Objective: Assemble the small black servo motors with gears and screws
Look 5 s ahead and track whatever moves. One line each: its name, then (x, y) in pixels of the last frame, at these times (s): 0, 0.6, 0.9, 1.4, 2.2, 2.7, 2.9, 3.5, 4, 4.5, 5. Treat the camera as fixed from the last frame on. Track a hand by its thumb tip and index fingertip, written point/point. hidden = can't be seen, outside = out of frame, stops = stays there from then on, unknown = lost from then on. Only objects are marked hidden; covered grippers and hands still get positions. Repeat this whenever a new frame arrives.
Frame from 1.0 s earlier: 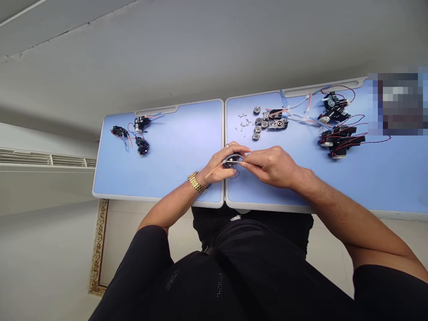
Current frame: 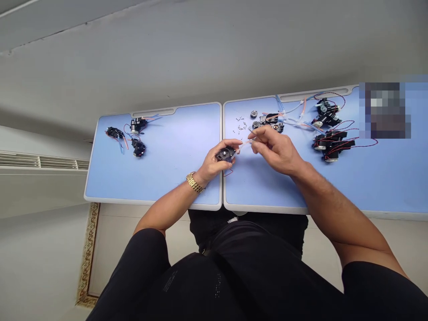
black servo motor with wires: (225, 154) (219, 145) (222, 147) (225, 149) (226, 152) (230, 155) (233, 155) (243, 149) (309, 160) (322, 150) (328, 154)
clear tube with blue and orange ends: (246, 144) (250, 158) (313, 100) (295, 123) hidden hidden hidden hidden hidden hidden hidden
thin silver metal tool: (259, 147) (318, 111) (361, 85) hidden hidden hidden hidden hidden hidden (334, 145) (278, 147)
left hand: (233, 167)/(240, 146) (226, 158)/(231, 135) (229, 160)/(236, 140) (231, 162)/(239, 144) (232, 163)/(241, 145) (234, 167)/(238, 129) (239, 167)/(241, 133) (240, 160)/(239, 146) (243, 158)/(244, 149) (244, 159)/(245, 152) (243, 157)/(244, 153)
right hand: (250, 148)/(244, 142) (262, 152)/(262, 153) (326, 104)/(330, 116) (304, 125)/(304, 125) (298, 150)/(294, 149) (237, 160)/(227, 148) (239, 161)/(233, 150) (243, 159)/(245, 151) (310, 166)/(310, 160) (329, 156)/(324, 148) (302, 169)/(294, 165)

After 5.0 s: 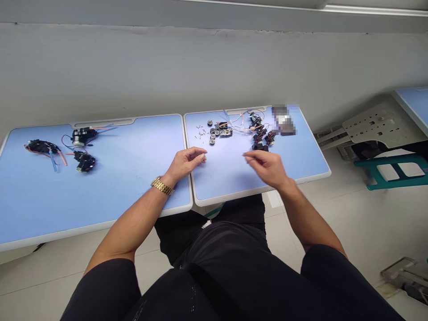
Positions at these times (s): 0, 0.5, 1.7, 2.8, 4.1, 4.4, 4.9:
thin silver metal tool: (231, 147) (192, 153) (188, 155) (187, 154) (187, 154) hidden hidden
right hand: (247, 158)/(243, 157) (192, 153)/(193, 158) (189, 155)/(193, 160) (190, 155)/(190, 159) (190, 155)/(191, 160) (226, 138)/(223, 137) (260, 150)/(264, 149)

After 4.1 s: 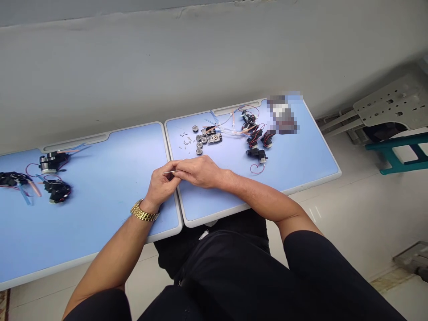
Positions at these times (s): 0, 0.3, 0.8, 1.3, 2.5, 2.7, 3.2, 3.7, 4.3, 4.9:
thin silver metal tool: (171, 172) hidden hidden hidden hidden hidden (252, 103) (249, 98) (251, 97) (248, 98)
right hand: (173, 174)/(177, 176) (212, 152)/(210, 149) (256, 155)/(261, 152) (258, 162)/(261, 154) (258, 159)/(261, 154) (260, 155)/(262, 151) (250, 115)/(253, 113) (243, 114)/(246, 111) stops

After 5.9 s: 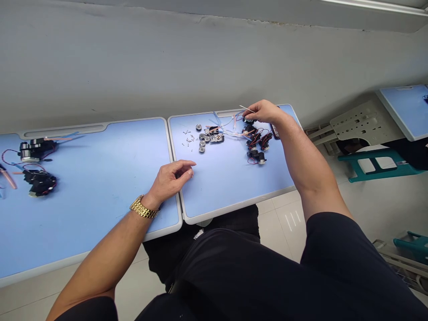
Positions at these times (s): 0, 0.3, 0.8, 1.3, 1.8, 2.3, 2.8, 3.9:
thin silver metal tool: (246, 108) (264, 98) (255, 109) (254, 108) (255, 105) hidden hidden hidden
black servo motor with wires: (249, 120) (250, 121) (250, 122) (249, 122) (250, 119) (255, 109) (252, 110) (255, 108)
right hand: (246, 121)/(243, 119) (258, 110)/(258, 113) (248, 119)/(253, 121) (247, 120)/(252, 120) (249, 117)/(252, 115) (254, 108)/(256, 107) (254, 112)/(251, 105) (257, 111)/(257, 107)

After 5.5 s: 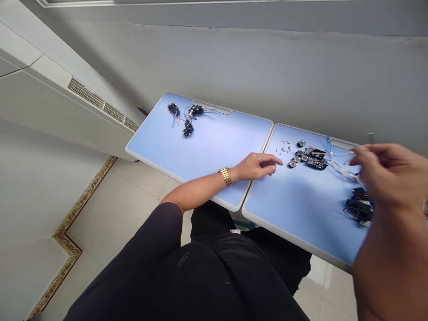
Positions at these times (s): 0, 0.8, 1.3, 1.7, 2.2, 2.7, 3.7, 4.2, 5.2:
thin silver metal tool: hidden (305, 152) (300, 151) (301, 156) (302, 162) (291, 173) (270, 192) (258, 196) (312, 151)
black servo motor with colored tubes: (196, 111) (197, 109) (225, 113) (278, 158) (285, 170) (284, 170) (281, 160) (267, 149) (263, 146)
left hand: (274, 169)/(281, 167) (195, 118)/(194, 109) (219, 118)/(221, 107) (267, 156)/(275, 149) (277, 179)/(288, 166) (280, 178)/(286, 166) (281, 167)/(280, 154) (265, 140)/(274, 144) (259, 137)/(274, 148)

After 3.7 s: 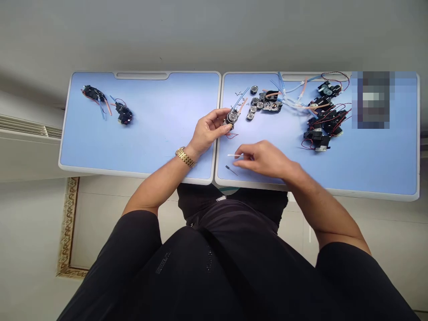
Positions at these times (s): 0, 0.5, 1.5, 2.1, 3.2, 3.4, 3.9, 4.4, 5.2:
thin silver metal tool: (233, 155) (225, 163) (254, 95) (260, 99) (243, 117) hidden hidden hidden (236, 117)
black servo motor with colored tubes: (231, 118) (215, 112) (211, 108) (212, 107) (206, 113) (210, 113) (210, 105) (210, 105) (217, 122)
left hand: (231, 125)/(231, 111) (209, 101)/(223, 102) (203, 99)/(225, 107) (205, 99)/(225, 103) (217, 113)/(222, 111) (220, 117)/(223, 112) (216, 110)/(220, 104) (216, 110)/(223, 103) (219, 126)/(232, 125)
right hand: (234, 162)/(237, 160) (233, 164)/(235, 166) (240, 110)/(244, 115) (243, 112)/(240, 112) (240, 118)/(247, 119) (240, 116)/(249, 118) (252, 108)/(252, 109) (254, 106)/(251, 109) (245, 112)/(244, 115)

